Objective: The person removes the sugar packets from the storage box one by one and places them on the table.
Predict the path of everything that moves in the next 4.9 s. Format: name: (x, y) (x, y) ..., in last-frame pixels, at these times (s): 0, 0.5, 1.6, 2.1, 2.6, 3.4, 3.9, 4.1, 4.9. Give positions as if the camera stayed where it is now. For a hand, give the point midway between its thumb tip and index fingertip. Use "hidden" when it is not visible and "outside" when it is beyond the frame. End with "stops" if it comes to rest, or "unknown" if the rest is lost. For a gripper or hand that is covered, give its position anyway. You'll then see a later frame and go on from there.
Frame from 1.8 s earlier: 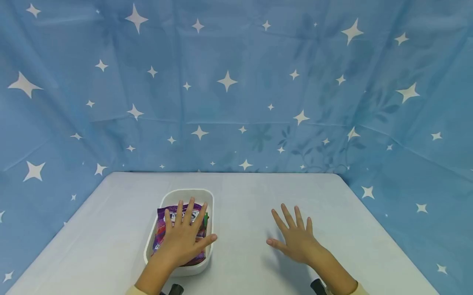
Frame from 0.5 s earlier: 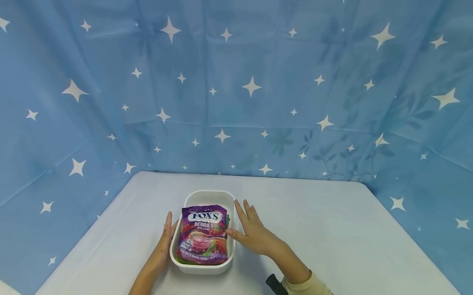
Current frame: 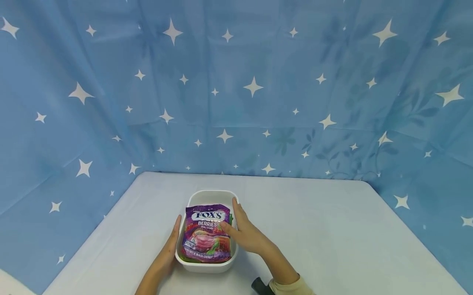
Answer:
purple Fox's berries candy packet: (207, 234) (207, 234) (202, 231) (200, 229) (199, 228) (200, 227) (201, 225) (202, 223) (206, 215)
right hand: (230, 209) (230, 209) (217, 218) (213, 221) (212, 222) (214, 219) (219, 218) (220, 217) (225, 210)

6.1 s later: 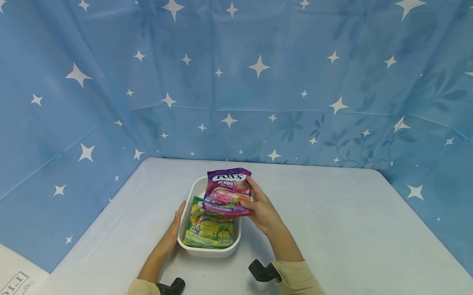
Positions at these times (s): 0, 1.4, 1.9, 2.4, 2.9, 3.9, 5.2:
purple Fox's berries candy packet: (228, 193) (259, 183) (264, 184) (266, 186) (269, 188) (268, 192) (266, 202)
right hand: (247, 189) (279, 181) (283, 180) (286, 182) (288, 184) (286, 187) (282, 195)

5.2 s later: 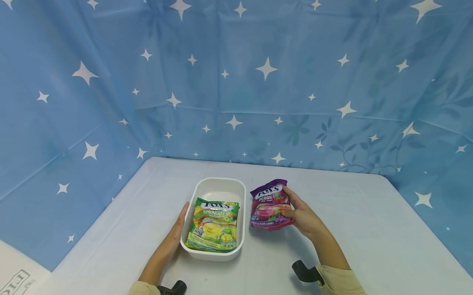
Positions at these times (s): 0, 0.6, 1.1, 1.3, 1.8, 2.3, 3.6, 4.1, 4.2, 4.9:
purple Fox's berries candy packet: (271, 206) (270, 209) (270, 210) (271, 210) (272, 212) (274, 213) (275, 216) stops
right hand: (287, 199) (285, 202) (285, 204) (286, 204) (289, 207) (290, 209) (291, 211) (292, 208) (292, 208) (279, 202)

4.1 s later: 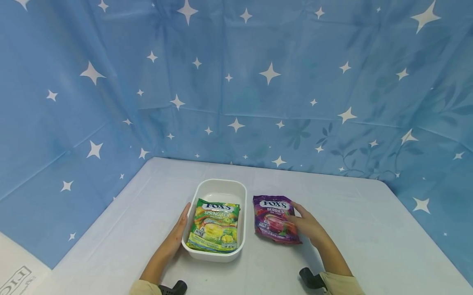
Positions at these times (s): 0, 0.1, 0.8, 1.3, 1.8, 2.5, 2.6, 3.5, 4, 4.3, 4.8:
right hand: (292, 211) (292, 210) (279, 204) (261, 203) (246, 201) (236, 203) (235, 204) (232, 209) stops

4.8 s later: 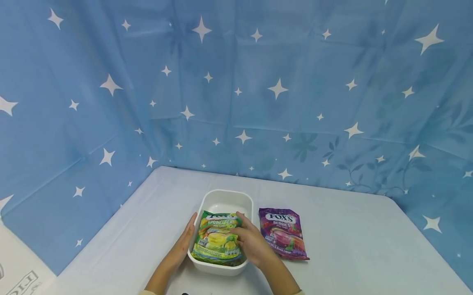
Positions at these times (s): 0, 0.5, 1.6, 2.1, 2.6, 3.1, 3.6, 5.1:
green Fox's spring tea candy packet: (219, 237) (219, 237) (219, 231) (219, 229) (219, 229) (224, 227) (239, 222) (329, 220)
right hand: (237, 221) (234, 224) (234, 224) (237, 221) (237, 221) (243, 221) (258, 214) (348, 212)

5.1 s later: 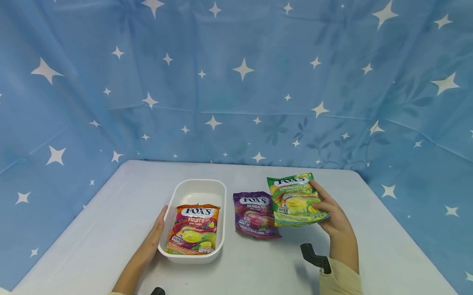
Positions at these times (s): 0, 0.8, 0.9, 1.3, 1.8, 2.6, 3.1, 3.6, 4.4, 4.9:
green Fox's spring tea candy packet: (297, 200) (306, 210) (306, 210) (304, 213) (304, 215) (304, 218) stops
right hand: (314, 191) (322, 201) (321, 201) (318, 202) (321, 209) (325, 213) (324, 216) (324, 200) (235, 194) (211, 201)

